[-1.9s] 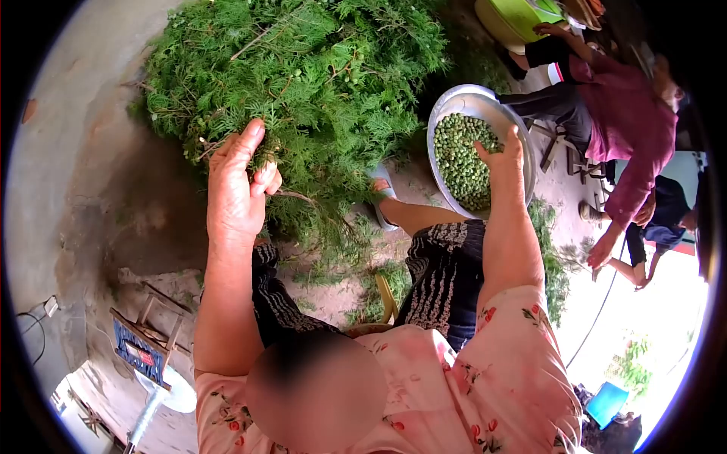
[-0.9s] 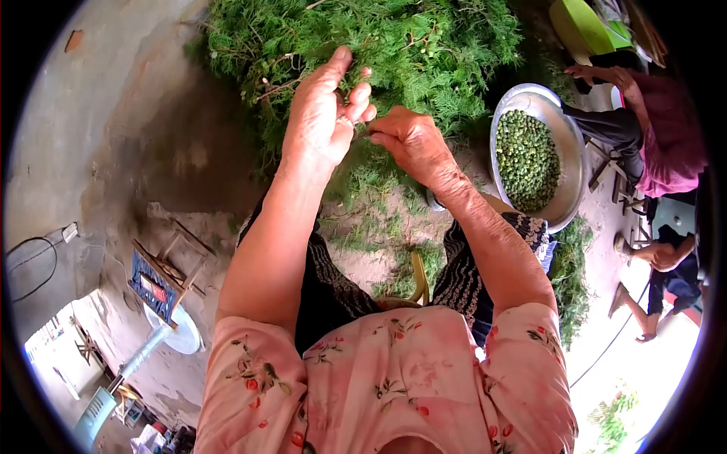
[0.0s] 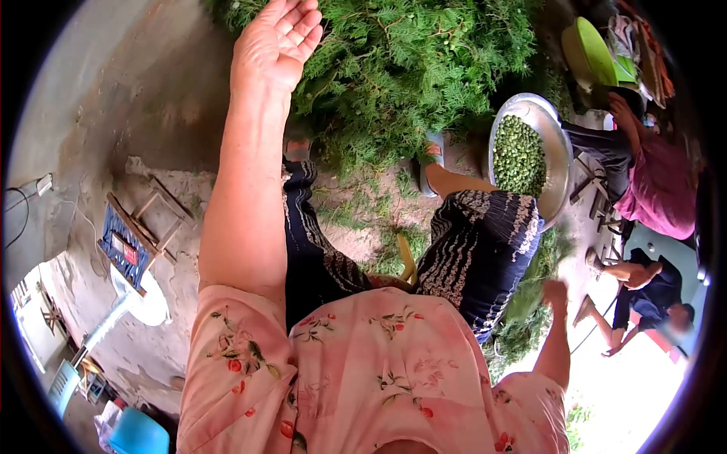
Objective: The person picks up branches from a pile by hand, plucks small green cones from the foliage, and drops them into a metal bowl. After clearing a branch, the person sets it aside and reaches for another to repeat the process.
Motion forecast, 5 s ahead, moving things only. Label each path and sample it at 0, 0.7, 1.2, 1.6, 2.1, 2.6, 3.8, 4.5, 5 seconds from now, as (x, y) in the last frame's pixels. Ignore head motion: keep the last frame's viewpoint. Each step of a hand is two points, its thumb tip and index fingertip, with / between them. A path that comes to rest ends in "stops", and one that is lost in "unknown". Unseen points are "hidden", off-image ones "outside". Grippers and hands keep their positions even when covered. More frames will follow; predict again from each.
cypress branch with green cone clusters: hidden hidden (311, 47) (311, 47) (313, 66) (337, 34) outside outside outside
left hand: outside/(296, 1) (238, 6)/(248, 8) (201, 20)/(211, 18) (201, 23)/(211, 19) (201, 22)/(213, 17) (212, 17)/(223, 13) (374, 8)/outside (405, 49)/(396, 17) (374, 2)/outside
right hand: (542, 291)/(545, 293) (418, 125)/(412, 124) (371, 82)/(367, 80) (352, 72)/(362, 55) (311, 47)/(317, 55) (376, 52)/(383, 43) (396, 5)/outside (405, 5)/(401, 9) (382, 34)/(386, 33)

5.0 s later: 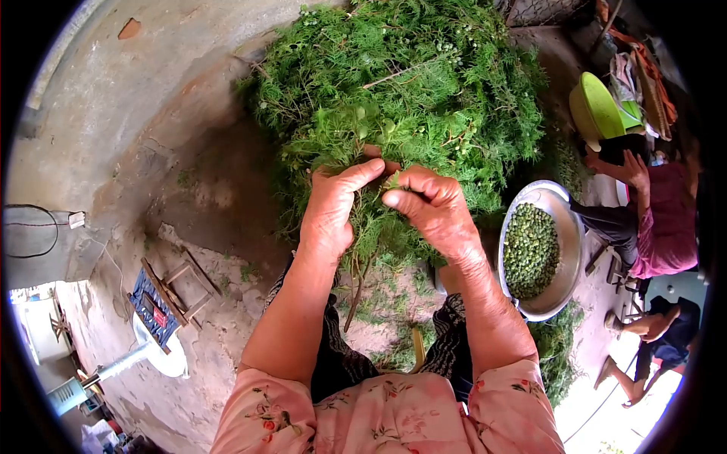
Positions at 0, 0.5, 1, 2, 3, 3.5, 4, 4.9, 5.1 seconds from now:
cypress branch with green cone clusters: (361, 165) (373, 147) (383, 151) (395, 158) (398, 159) (401, 186) (401, 178) (388, 179) (373, 170)
handful of small green cones: hidden (421, 166) (424, 168) (430, 174) hidden hidden (462, 159) (453, 182) (468, 174)
left hand: (379, 160)/(378, 153) (400, 182)/(395, 171) (405, 187)/(401, 181) (408, 177)/(412, 174) (392, 171)/(384, 168) (404, 180)/(400, 188) (402, 195)/(394, 195) (386, 173)/(382, 177) (357, 153)/(362, 160)
right hand: (385, 199)/(390, 193) (395, 172)/(409, 153) (432, 152)/(420, 165) (446, 148)/(440, 150) (463, 138)/(447, 144) (426, 164)/(418, 170) (475, 130)/(465, 127) (458, 142)/(444, 155) (474, 139)/(463, 137)

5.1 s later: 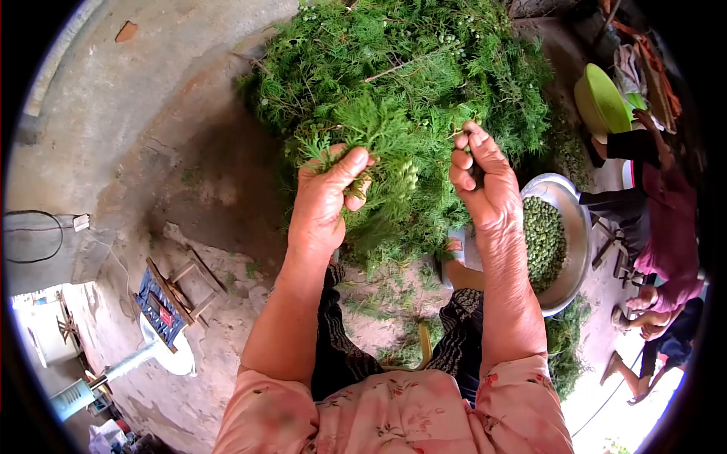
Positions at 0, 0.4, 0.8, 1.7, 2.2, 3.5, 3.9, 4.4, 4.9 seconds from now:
cypress branch with green cone clusters: (375, 165) (356, 162) (348, 171) (368, 157) (367, 164) (360, 174) (356, 173) (359, 174) (378, 177)
handful of small green cones: (474, 168) (405, 221) (400, 220) hidden hidden hidden hidden (439, 187) hidden
left hand: (358, 147)/(364, 155) (332, 145)/(344, 158) (302, 153)/(320, 179) (359, 165)/(361, 148) (374, 171)/(359, 184) (349, 149)/(346, 160) (343, 150)/(344, 146) (328, 151)/(328, 144) (374, 171)/(370, 160)
right hand: (479, 131)/(467, 129) (396, 187)/(389, 191) (382, 189)/(384, 197) (392, 178)/(388, 185) (386, 172)/(396, 159) (414, 163)/(404, 164) (378, 174)/(375, 175) (427, 146)/(416, 155) (407, 147)/(401, 166)

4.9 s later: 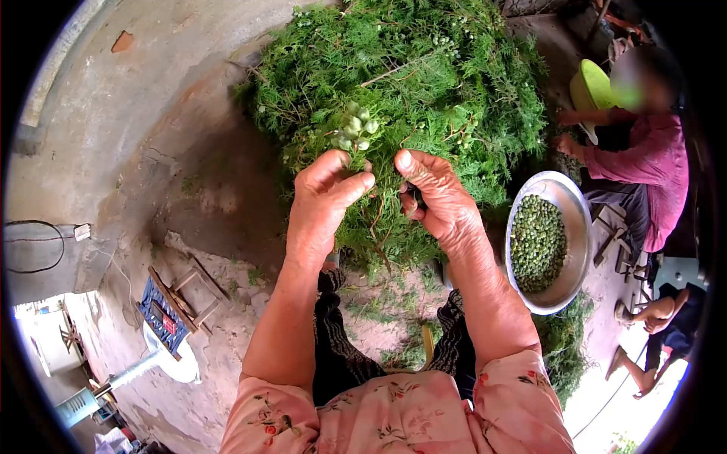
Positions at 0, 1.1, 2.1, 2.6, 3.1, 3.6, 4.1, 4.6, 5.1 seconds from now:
cypress branch with green cone clusters: (375, 182) (377, 189) (391, 197) (416, 206) (433, 219) (462, 289) outside outside (406, 422)
handful of small green cones: hidden (435, 175) (474, 176) hidden hidden hidden hidden hidden hidden
left hand: (371, 176)/(367, 166) (380, 194)/(383, 179) (391, 189)/(389, 175) (405, 177)/(401, 183) (423, 188)/(418, 192) (470, 274)/(473, 270) outside (412, 448)/(417, 443) (430, 420)/(426, 413)
right hand: (402, 152)/(398, 171) (439, 136)/(426, 140) (478, 147)/(470, 149) (588, 225)/(580, 212) (584, 230)/(579, 223) (467, 314)/(484, 286) (534, 434)/(542, 419) outside/(422, 449) (461, 388)/(449, 400)

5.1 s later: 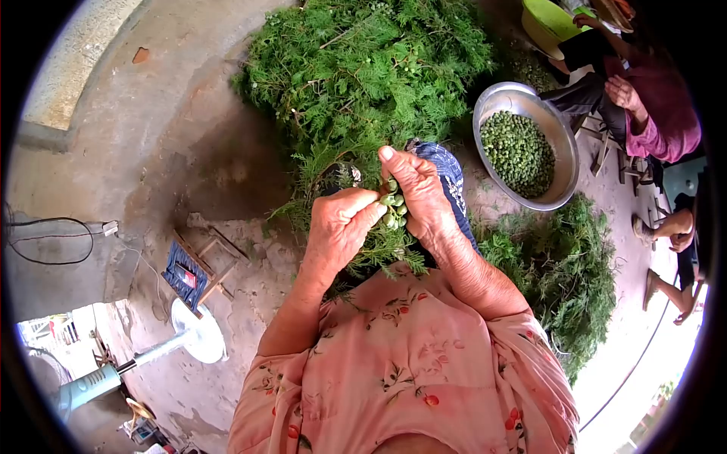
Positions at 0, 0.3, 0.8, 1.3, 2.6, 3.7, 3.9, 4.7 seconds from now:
cypress branch with green cone clusters: (358, 210) (352, 218) (352, 220) (356, 215) (358, 209) (352, 217) (352, 219) (319, 206)
left hand: (382, 208)/(378, 203) (367, 209)/(355, 214) (371, 214)/(359, 215) (374, 216)/(365, 217) (363, 197)/(363, 202) (374, 206)/(375, 205) (381, 209)/(374, 207) (310, 188)/(314, 190)
right hand: (389, 149)/(392, 179) (388, 160)/(373, 182) (371, 173)/(372, 188) (368, 156)/(370, 171) (550, 146)/(553, 140) (360, 185)/(379, 176) (373, 166)/(382, 184) (529, 135)/(519, 136)

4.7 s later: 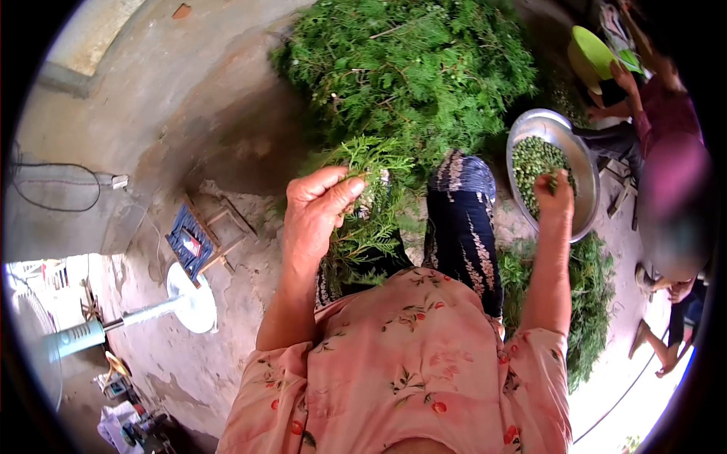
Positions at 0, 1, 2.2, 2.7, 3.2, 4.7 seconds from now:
cypress branch with green cone clusters: (363, 202) (273, 164) (523, 318) hidden hidden hidden
left hand: (359, 182)/(361, 184) (207, 145)/(213, 150) (320, 97)/(330, 90) (300, 61)/(309, 61) (320, 47)/(328, 45) (391, 80)/(401, 73)
right hand: (563, 169)/(554, 167) (501, 161)/(499, 140) (552, 328)/(557, 333) (515, 155)/(511, 154) (407, 84)/(417, 80) (421, 44)/(422, 48)

